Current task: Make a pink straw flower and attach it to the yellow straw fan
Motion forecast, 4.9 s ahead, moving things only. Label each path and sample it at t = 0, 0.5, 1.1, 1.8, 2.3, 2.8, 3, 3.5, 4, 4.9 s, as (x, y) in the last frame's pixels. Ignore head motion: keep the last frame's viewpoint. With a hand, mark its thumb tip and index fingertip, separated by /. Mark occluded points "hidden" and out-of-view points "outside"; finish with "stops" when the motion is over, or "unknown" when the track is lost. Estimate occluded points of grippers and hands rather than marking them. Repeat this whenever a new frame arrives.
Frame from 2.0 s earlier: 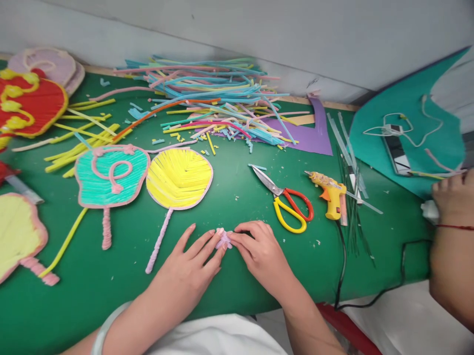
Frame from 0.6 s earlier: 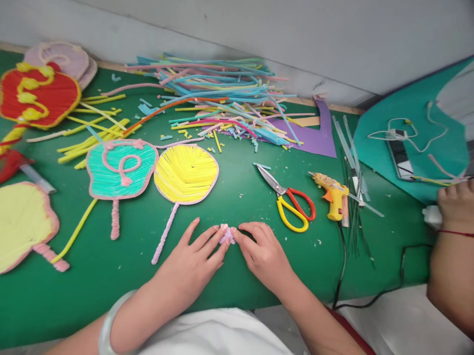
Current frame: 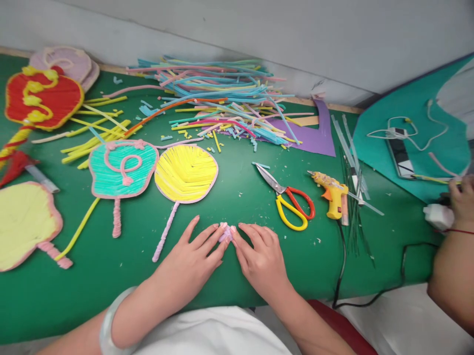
left hand: (223, 256)/(232, 239) (221, 250)/(230, 232) (214, 243)/(229, 238) (213, 244)/(229, 239) (215, 245)/(226, 240) (213, 247)/(228, 240) (213, 248)/(228, 240) (212, 250)/(229, 239) (212, 253)/(233, 238) (212, 254)/(232, 240)

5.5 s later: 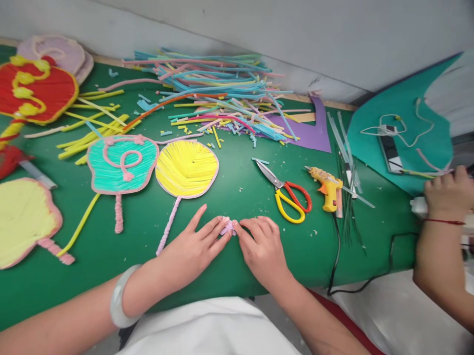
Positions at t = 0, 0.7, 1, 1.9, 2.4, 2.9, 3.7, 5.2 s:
right hand: (241, 232)/(231, 225) (230, 242)/(231, 226) (233, 236)/(232, 226) (231, 235)/(230, 227) (231, 235)/(231, 228) (232, 236)/(231, 228) (231, 235)/(230, 227) (244, 230)/(234, 221)

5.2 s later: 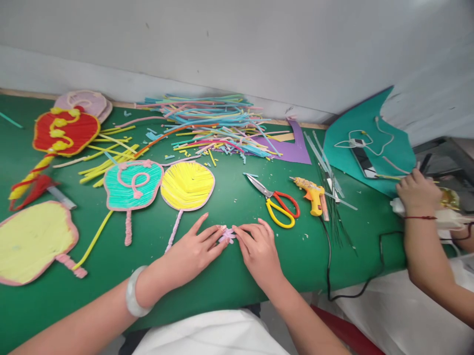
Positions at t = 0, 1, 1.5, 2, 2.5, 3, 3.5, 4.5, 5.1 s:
short light blue straw piece: (250, 175) (250, 175) (251, 175) (265, 198) (249, 219) (236, 230) (235, 229) (235, 227) (239, 227)
left hand: (215, 250)/(231, 240) (213, 251)/(232, 240) (215, 253)/(231, 240) (214, 254)/(232, 239) (217, 255)/(231, 240) (219, 257)/(230, 241) (218, 256)/(230, 240) (218, 260)/(230, 240) (218, 256)/(230, 239)
right hand: (240, 236)/(231, 229) (257, 198)/(252, 195) (256, 174)/(254, 177) (267, 203)/(262, 197) (249, 220)/(249, 218) (238, 230)/(237, 233) (238, 229)/(237, 231) (239, 228)/(238, 228) (241, 227)/(241, 230)

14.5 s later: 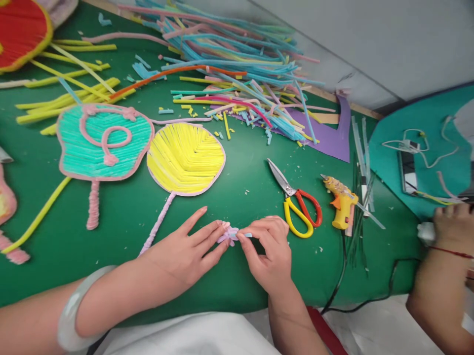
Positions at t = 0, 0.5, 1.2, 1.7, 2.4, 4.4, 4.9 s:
short light blue straw piece: (240, 234) (239, 234) (240, 235) (239, 235) (239, 235) (240, 194) (240, 194)
left hand: (213, 260)/(230, 242) (213, 260)/(232, 242) (213, 260)/(230, 242) (213, 259)/(230, 243) (212, 261)/(231, 242) (193, 274)/(200, 277) unknown
right hand: (241, 232)/(239, 235) (241, 233)/(239, 235) (241, 233)/(239, 236) (238, 233)/(237, 236) (239, 233)/(238, 235) (254, 225)/(249, 221) (223, 241)/(227, 223)

